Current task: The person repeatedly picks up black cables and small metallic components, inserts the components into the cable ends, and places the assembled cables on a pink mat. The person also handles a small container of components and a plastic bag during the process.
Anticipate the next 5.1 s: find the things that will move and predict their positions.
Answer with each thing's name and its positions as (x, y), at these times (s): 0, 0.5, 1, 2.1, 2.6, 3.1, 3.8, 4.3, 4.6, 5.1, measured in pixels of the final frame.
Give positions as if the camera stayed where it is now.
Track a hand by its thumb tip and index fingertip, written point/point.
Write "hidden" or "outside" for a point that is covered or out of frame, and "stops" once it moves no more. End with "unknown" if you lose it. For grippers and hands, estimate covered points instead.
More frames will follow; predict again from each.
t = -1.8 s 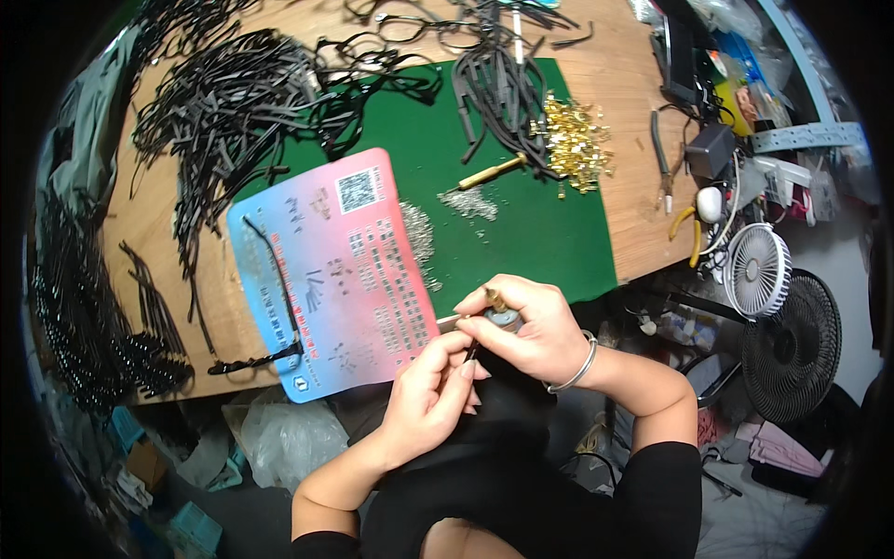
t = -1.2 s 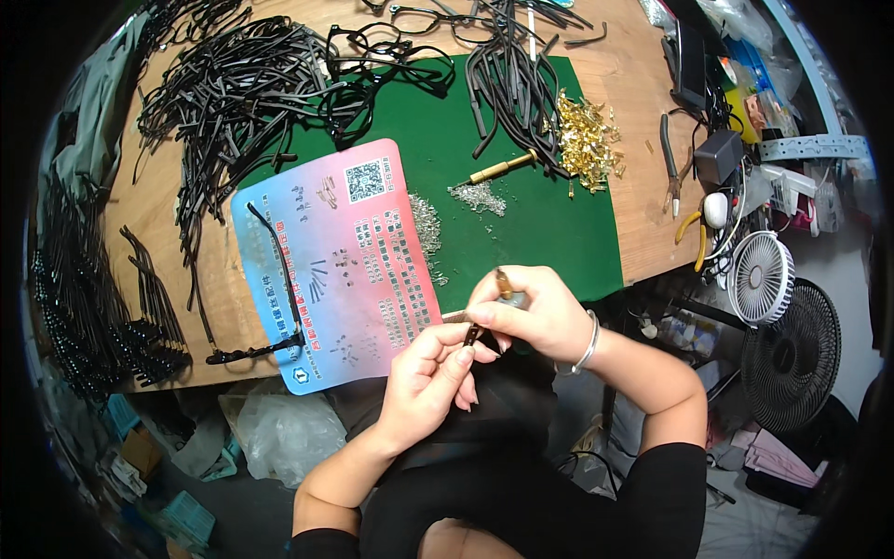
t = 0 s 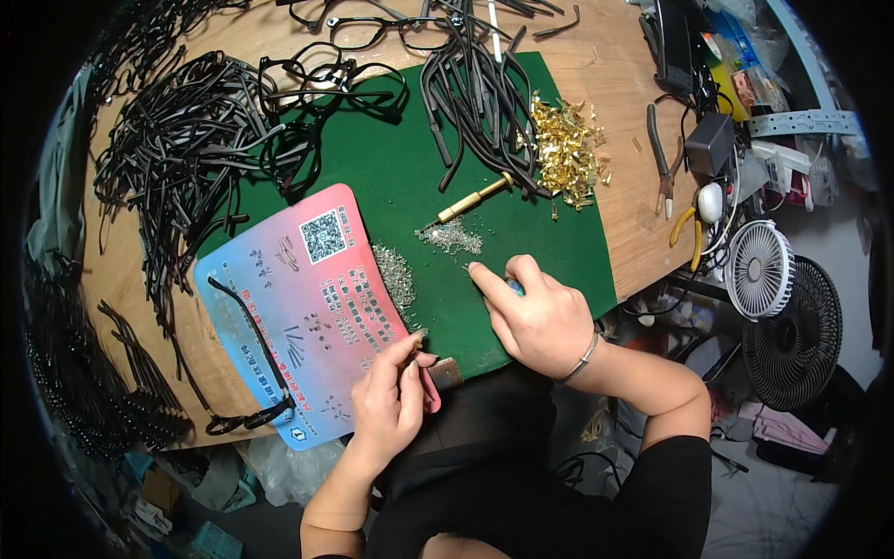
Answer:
small brass-tipped screwdriver with blue-grey handle: (515, 286) (509, 284) (433, 364) hidden (494, 317) (514, 290) (562, 207) (508, 348) (490, 353) (470, 341)
dark eyeglass temple arm: (412, 356) (405, 351) (403, 358) (388, 335) hidden hidden (319, 397) (417, 413) stops
dark eyeglass temple arm: hidden hidden hidden hidden hidden hidden (398, 399) (443, 395) stops
left hand: (408, 363)/(413, 336) (405, 361)/(411, 335) (410, 353)/(406, 330) (397, 335)/(392, 305) (420, 154)/(437, 145) (407, 175)/(431, 157) (354, 396)/(317, 300) (444, 402)/(452, 377) (444, 402)/(456, 379) (446, 404)/(458, 392)
right hand: (500, 307)/(479, 269) (501, 302)/(474, 268) (452, 376)/(431, 353) (482, 352)/(466, 318) (490, 337)/(483, 308) (515, 305)/(508, 288) (546, 217)/(562, 215) (469, 373)/(473, 361) (458, 382)/(471, 367) (447, 385)/(444, 366)

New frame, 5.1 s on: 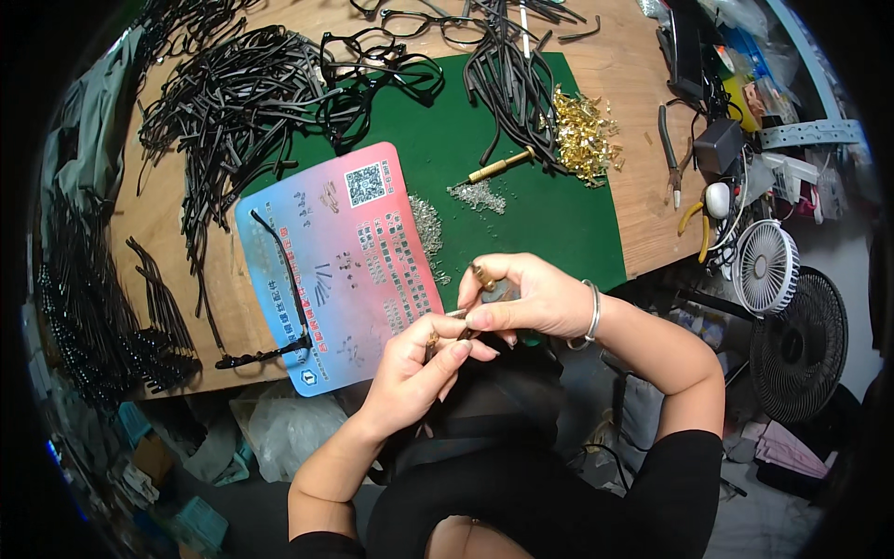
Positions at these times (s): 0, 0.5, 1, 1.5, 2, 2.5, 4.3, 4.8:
small brass-tipped screwdriver with blue-grey handle: (489, 284) (527, 261) (534, 251) (534, 245) hidden hidden (438, 15) (488, 346)
dark eyeglass temple arm: (430, 349) (414, 331) (420, 318) (408, 312) (418, 315) (417, 313) (352, 343) (322, 301)
dark eyeglass temple arm: (461, 337) (426, 321) (432, 308) (422, 300) (425, 304) (423, 303) hidden (382, 366)
black eyeglass front frame: (407, 75) (407, 75) (407, 75) (407, 75) (407, 75) (407, 75) (414, 64) (434, 341)
left hand: (461, 346)/(474, 338) (432, 327)/(439, 298) (426, 319)/(434, 290) (420, 307)/(428, 283) (420, 312)/(422, 278) (418, 313)/(422, 277) (416, 297)/(419, 287) (378, 305)/(371, 295)
right hand: (465, 320)/(463, 311) (521, 286)/(514, 245) (520, 271)/(503, 231) (519, 272)/(498, 237) (463, 322)/(445, 297) (453, 322)/(444, 300) (414, 47)/(413, 44) (472, 375)/(465, 365)

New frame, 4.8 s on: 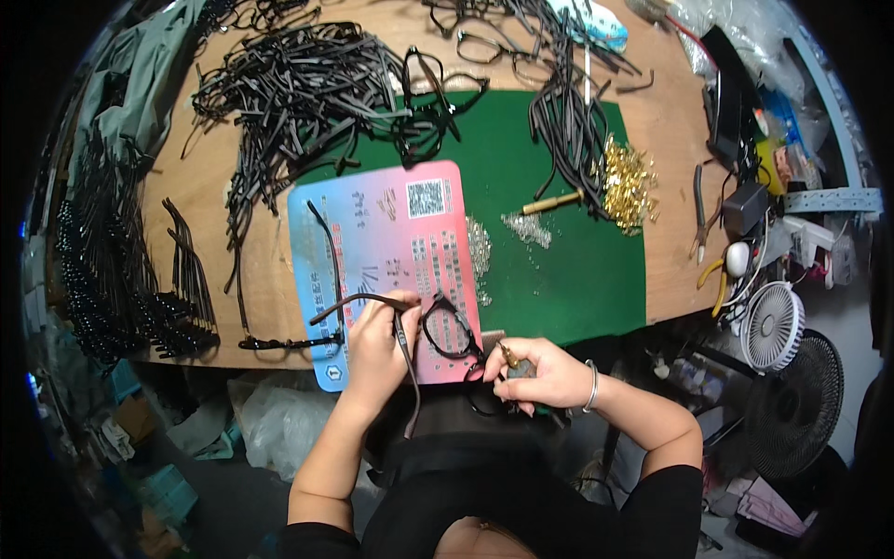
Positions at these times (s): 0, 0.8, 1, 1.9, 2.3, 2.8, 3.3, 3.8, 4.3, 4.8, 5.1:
small brass-tipped screwdriver with blue-grey handle: (515, 365) (527, 318) (534, 317) (529, 320) (526, 319) (525, 320) (525, 320) (525, 321) (516, 321) (507, 320) (504, 314)
dark eyeglass temple arm: (360, 298) (381, 321) (408, 340) (400, 351) (397, 350) (395, 349) (394, 347) (394, 346) (390, 298) stops
dark eyeglass temple arm: (409, 370) (431, 368) (440, 379) (431, 379) (431, 377) (431, 377) (431, 376) (431, 375) (414, 371) (415, 371) (422, 374)
black eyeglass front frame: (465, 354) (464, 361) (457, 376) (455, 375) (454, 374) (454, 374) (454, 373) (454, 373) (443, 377) stops
left hand: (415, 311)/(409, 300) (435, 298)/(434, 290) (446, 313)/(452, 305) stops
right hand: (497, 390)/(490, 380) (502, 347)/(496, 295) (530, 338)/(532, 298) (521, 338)/(501, 305) (518, 335)/(499, 303) (517, 336)/(498, 304) (517, 336)/(499, 306) (516, 336)/(495, 306) (510, 347)/(482, 321) (493, 342)/(469, 317) (496, 333)/(474, 312)

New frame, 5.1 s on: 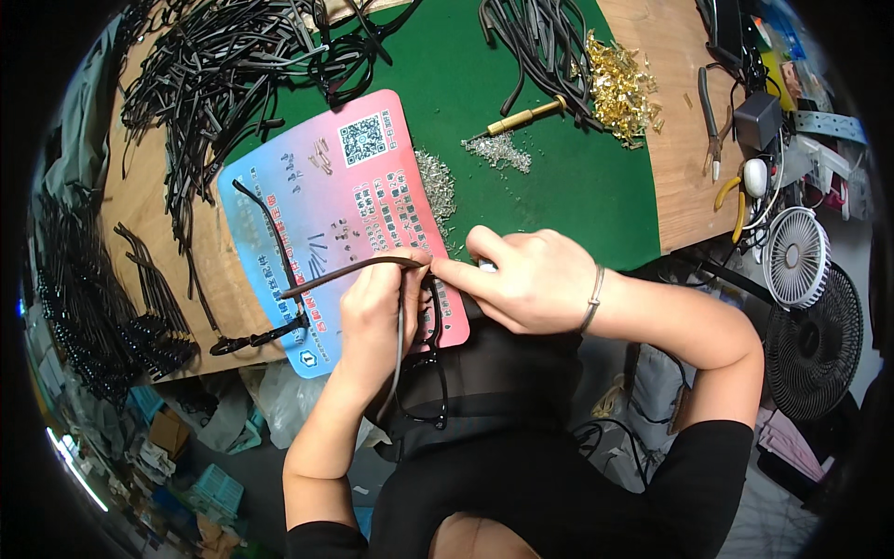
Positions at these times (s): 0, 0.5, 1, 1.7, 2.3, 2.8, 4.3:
small brass-tipped screwdriver with blue-grey handle: (486, 266) (477, 258) (504, 257) (519, 262) (485, 308) (484, 314) outside
dark eyeglass temple arm: (349, 268) (360, 261) (289, 205) (322, 213) (277, 180) (285, 178) (270, 238)
dark eyeglass temple arm: (400, 349) (404, 346) (332, 382) (428, 423) (391, 406) (393, 401) hidden
black eyeglass front frame: (429, 348) (436, 348) (394, 265) (400, 252) (395, 243) (398, 243) (232, 343)
left hand: (414, 264)/(417, 256) (414, 265)/(415, 258) (349, 262)/(350, 220) (432, 339)/(438, 324) (425, 326)/(421, 323) (426, 324)/(422, 324) (302, 295)/(287, 296)
right hand: (479, 289)/(449, 268) (470, 281)/(445, 251) (522, 287)/(501, 239) (513, 283)/(475, 244) (474, 338)/(450, 320) (476, 338)/(448, 315) outside

